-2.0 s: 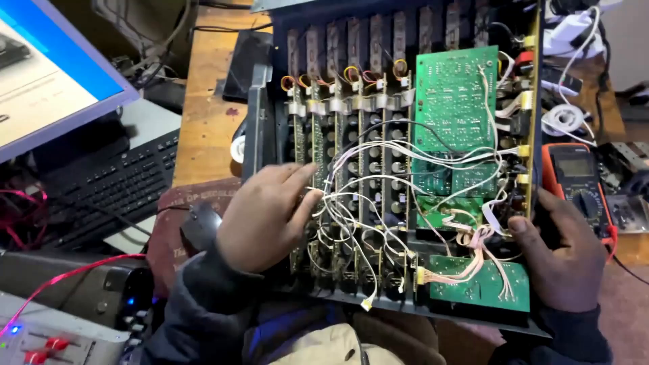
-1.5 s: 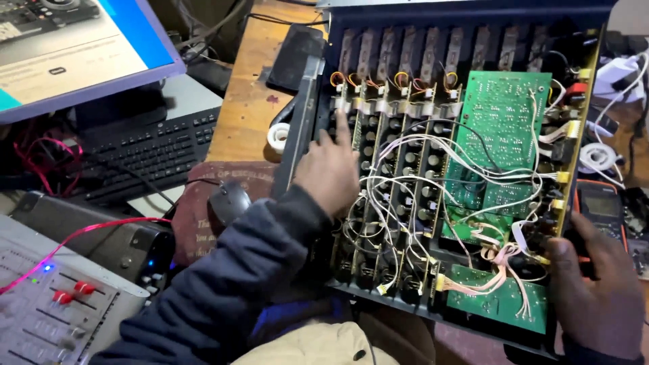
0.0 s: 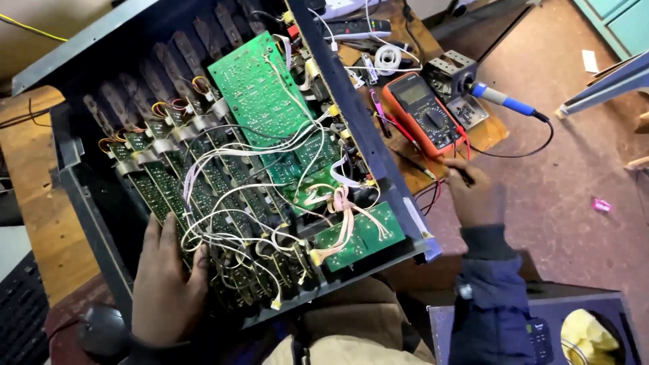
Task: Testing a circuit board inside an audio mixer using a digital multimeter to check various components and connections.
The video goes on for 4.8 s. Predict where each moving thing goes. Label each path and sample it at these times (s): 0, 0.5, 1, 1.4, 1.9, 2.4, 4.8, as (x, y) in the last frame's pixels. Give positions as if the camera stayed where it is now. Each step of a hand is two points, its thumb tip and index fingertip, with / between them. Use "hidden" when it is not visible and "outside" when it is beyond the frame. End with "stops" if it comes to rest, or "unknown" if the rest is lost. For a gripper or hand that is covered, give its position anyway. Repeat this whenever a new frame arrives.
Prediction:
orange digital multimeter: (423, 114) (423, 114) (423, 114) (409, 95) (416, 103) (455, 96) (148, 230)
black test probe: (416, 165) hidden hidden hidden hidden hidden (372, 179)
left hand: (204, 252)/(170, 213) (204, 252)/(174, 212) (206, 251)/(172, 214) (206, 251)/(172, 214) (211, 249)/(175, 214) (211, 249)/(170, 214) (144, 255)/(133, 264)
right hand: (451, 171)/(444, 163) (434, 165)/(431, 159) (440, 107)/(424, 97) (394, 105)/(394, 103) (406, 126)/(440, 94) (456, 113)/(461, 99) (393, 167)/(394, 165)

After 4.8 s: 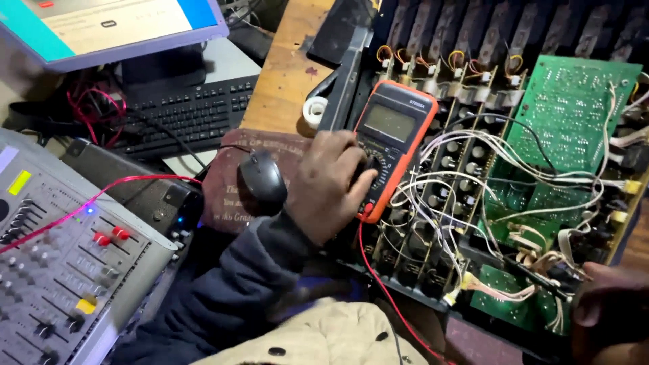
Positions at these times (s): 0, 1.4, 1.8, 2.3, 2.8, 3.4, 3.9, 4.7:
red test probe: hidden hidden outside (454, 286) (481, 288) (470, 274) (490, 304) (636, 170)
black test probe: (563, 267) hidden (423, 310) (410, 289) (389, 250) (386, 222) (392, 236) (500, 169)
left hand: (375, 165)/(362, 163) (452, 321)/(480, 292) (446, 317)/(451, 312) (441, 283)/(474, 283) (415, 253)/(445, 253) (410, 246)/(420, 240) (413, 260)/(422, 260) (517, 170)/(531, 161)
right hand: (600, 278)/(596, 275) (525, 328)/(487, 285) (452, 364)/(450, 335) (472, 297)/(450, 270) (471, 279)/(446, 263) (458, 268)/(441, 255) (484, 290)/(458, 280) (623, 148)/(623, 141)

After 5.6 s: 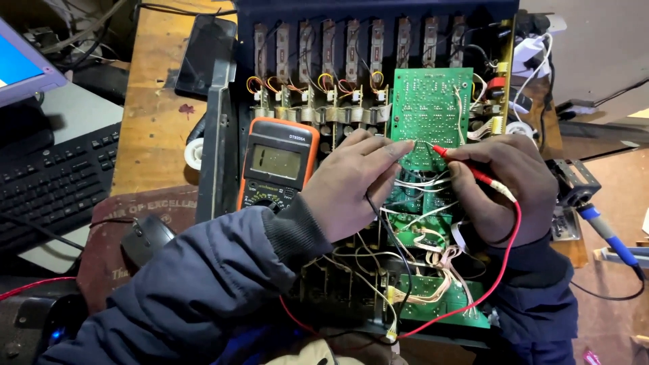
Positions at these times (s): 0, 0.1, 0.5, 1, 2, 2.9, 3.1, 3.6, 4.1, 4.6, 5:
red test probe: (472, 170) (472, 170) (466, 169) (451, 170) (459, 169) (464, 171) (466, 173) (461, 175) (464, 180) (475, 180) (476, 195)
black test probe: (381, 180) (381, 181) hidden hidden (389, 207) (390, 207) (392, 214) (388, 207) (385, 201) (381, 194) (377, 195)
left hand: (397, 169)/(413, 142) (396, 169)/(413, 144) (381, 190)/(414, 149) (389, 186)/(411, 150) (385, 195)/(410, 151) (388, 192)/(413, 151) (390, 193)/(413, 153) (395, 186)/(414, 150) (384, 187)/(416, 154) (380, 186)/(414, 155) (393, 189)/(415, 170)
right hand: (452, 159)/(451, 155) (453, 159)/(450, 155) (451, 163)/(448, 152) (437, 168)/(438, 153) (442, 163)/(442, 155) (446, 164)/(445, 159) (447, 168)/(446, 160) (446, 166)/(446, 157) (450, 172)/(448, 164) (460, 179)/(456, 173) (458, 188)/(455, 183)

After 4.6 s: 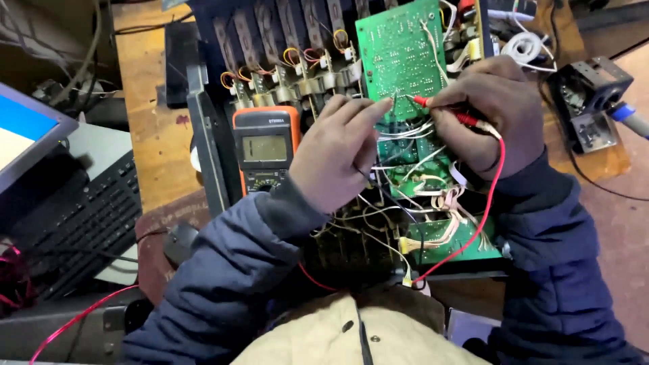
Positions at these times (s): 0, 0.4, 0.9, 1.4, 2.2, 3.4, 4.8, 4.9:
red test probe: (454, 114) (457, 129) (462, 128) (464, 130) (465, 129) (455, 147) stops
left hand: (363, 145)/(387, 106) (374, 144)/(391, 120) (375, 149)/(392, 127) (379, 150)/(398, 125) (382, 149)/(403, 127) (376, 149)/(397, 121) stops
right hand: (439, 117)/(434, 112) (439, 126)/(434, 122) (444, 133)/(438, 124) (445, 129)/(442, 126) (451, 128)/(443, 127) (441, 147)/(439, 132) (443, 153)/(439, 135) (443, 153)/(439, 135)

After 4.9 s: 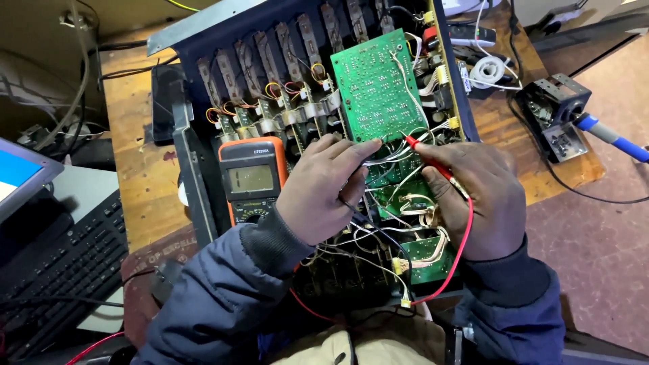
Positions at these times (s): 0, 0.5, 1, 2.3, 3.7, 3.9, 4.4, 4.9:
red test probe: (436, 164) (438, 153) (434, 152) (419, 166) (418, 160) stops
black test probe: (349, 182) (350, 182) hidden (334, 183) stops
left hand: (360, 168)/(379, 143) (361, 171)/(379, 142) (357, 180)/(380, 143) (346, 171)/(358, 159) (347, 167)/(362, 153) (346, 167)/(362, 153) (346, 168)/(360, 154) (344, 173)/(360, 156)
right hand: (424, 168)/(419, 152) (429, 161)/(425, 134) (430, 160)/(422, 133) (420, 174)/(416, 162) (428, 169)/(416, 154) stops

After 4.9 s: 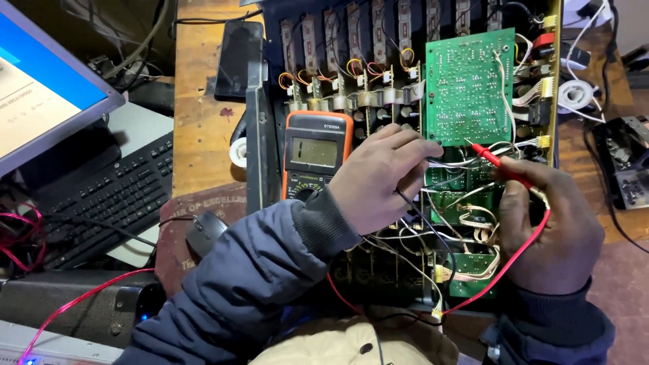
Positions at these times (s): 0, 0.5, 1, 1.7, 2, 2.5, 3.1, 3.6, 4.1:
red test probe: (505, 168) (503, 170) (507, 170) (497, 165) (504, 166) (505, 164) (505, 168) (623, 145) (513, 50)
right hand: (519, 182)/(506, 164) (519, 183)/(506, 165) (521, 182)/(508, 165) (514, 179)/(506, 162) (524, 181)/(515, 163) (523, 179)/(515, 161) (516, 182)/(506, 163) (581, 138)/(603, 125) (493, 48)/(491, 36)

